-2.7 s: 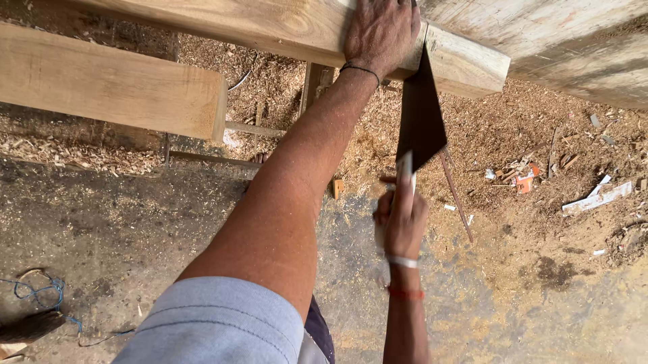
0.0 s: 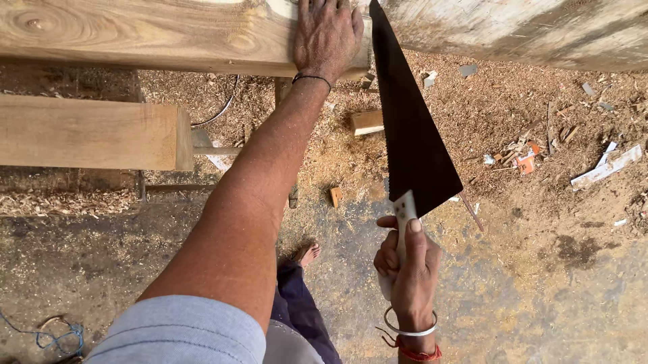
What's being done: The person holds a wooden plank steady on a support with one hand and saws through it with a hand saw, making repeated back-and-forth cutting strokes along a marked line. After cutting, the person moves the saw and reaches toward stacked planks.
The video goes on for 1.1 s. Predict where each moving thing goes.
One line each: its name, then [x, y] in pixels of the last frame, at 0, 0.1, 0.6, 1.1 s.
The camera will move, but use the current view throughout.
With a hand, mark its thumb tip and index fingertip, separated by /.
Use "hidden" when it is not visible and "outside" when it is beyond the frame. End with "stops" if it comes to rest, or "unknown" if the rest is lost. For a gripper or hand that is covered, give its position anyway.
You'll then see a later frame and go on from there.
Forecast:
hand saw with dark blade and white handle: [413, 152] [403, 149] [382, 119] [380, 109]
right hand: [416, 222]/[380, 226] [408, 221]/[372, 225] [383, 175]/[355, 192] [380, 171]/[356, 190]

